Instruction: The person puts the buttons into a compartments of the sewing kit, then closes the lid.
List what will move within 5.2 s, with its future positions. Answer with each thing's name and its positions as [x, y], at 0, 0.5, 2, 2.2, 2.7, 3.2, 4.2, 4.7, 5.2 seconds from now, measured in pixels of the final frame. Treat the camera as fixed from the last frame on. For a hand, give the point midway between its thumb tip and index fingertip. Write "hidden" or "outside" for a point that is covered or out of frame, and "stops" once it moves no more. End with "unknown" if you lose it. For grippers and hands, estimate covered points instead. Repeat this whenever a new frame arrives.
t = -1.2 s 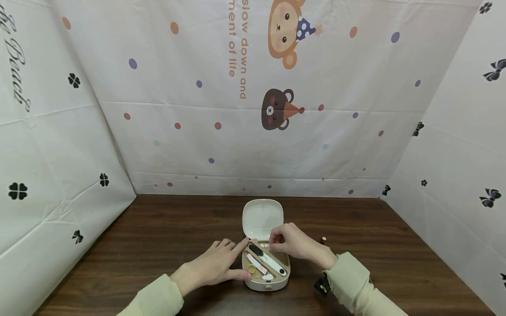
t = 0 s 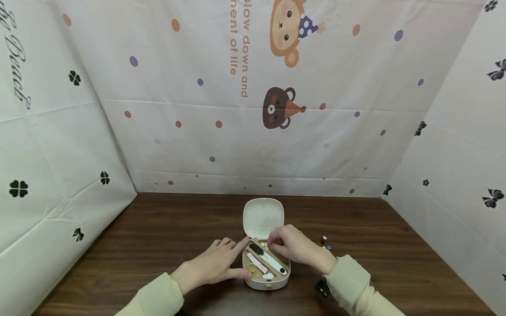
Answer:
right hand: [270, 251] [270, 252] [318, 238] [322, 239] [326, 242] [327, 241] [329, 241] [325, 241] [318, 241]

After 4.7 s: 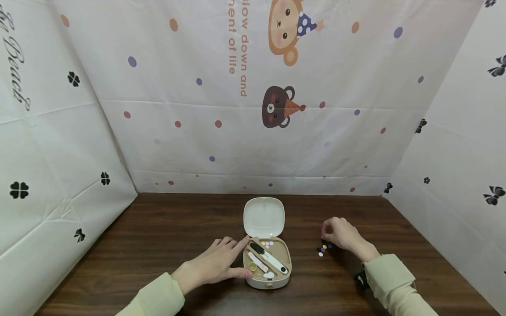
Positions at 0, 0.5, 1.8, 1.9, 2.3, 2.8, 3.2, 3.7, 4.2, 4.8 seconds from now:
pale pink button: [323, 236] [316, 237] [294, 238] [291, 238] [284, 240] [277, 243] stops
right hand: [326, 240] [319, 240] [297, 240] [295, 240] [287, 242] [280, 246] [278, 247] [277, 246] [281, 243] [306, 236]

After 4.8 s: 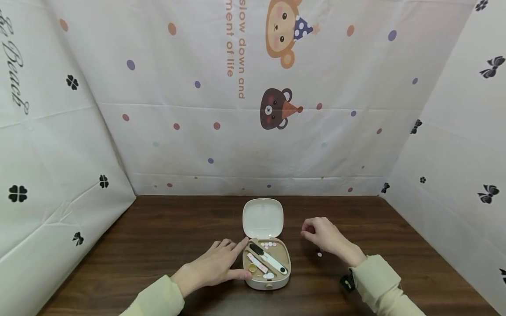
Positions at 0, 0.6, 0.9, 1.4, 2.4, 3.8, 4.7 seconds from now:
dark red button: hidden [320, 240] [320, 240] [320, 239] [313, 238] [293, 240] [276, 245]
right hand: [305, 236] [322, 238] [325, 240] [325, 241] [317, 240] [296, 242] [279, 247]

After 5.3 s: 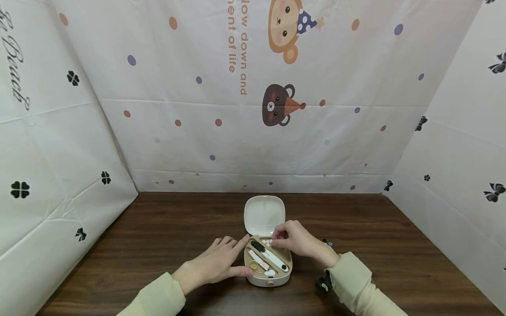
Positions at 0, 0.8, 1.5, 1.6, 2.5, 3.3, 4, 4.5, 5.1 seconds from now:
black button: [324, 241] [324, 241] [324, 241] [324, 241] hidden [324, 240] [325, 241] [323, 240] [312, 238]
right hand: [274, 247] [274, 247] [275, 244] [275, 242] [306, 236] [328, 242] [328, 244] [327, 244] [316, 239]

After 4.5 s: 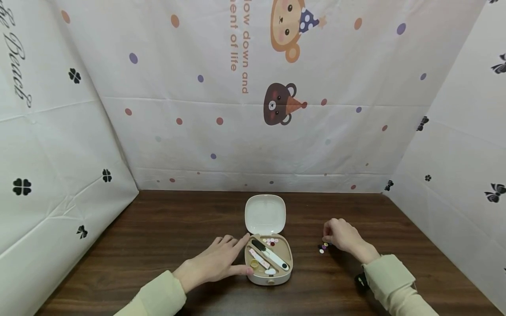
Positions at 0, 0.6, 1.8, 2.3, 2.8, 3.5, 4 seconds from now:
black button: [323, 240] [312, 238] [290, 239] [282, 240] stops
right hand: [328, 243] [317, 239] [293, 240] [285, 243] [282, 243] [283, 242] [287, 238]

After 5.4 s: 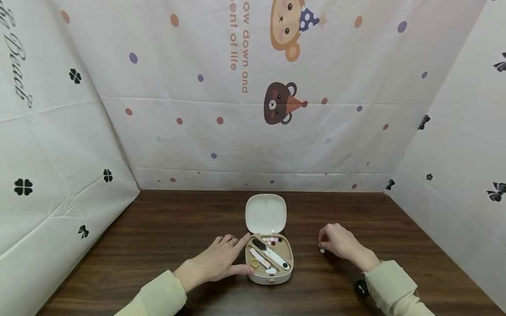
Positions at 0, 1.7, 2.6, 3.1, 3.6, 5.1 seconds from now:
dark brown button: [320, 246] [304, 240] [286, 241] [279, 243] stops
right hand: [323, 249] [307, 242] [289, 242] [281, 245] [279, 245] [319, 246]

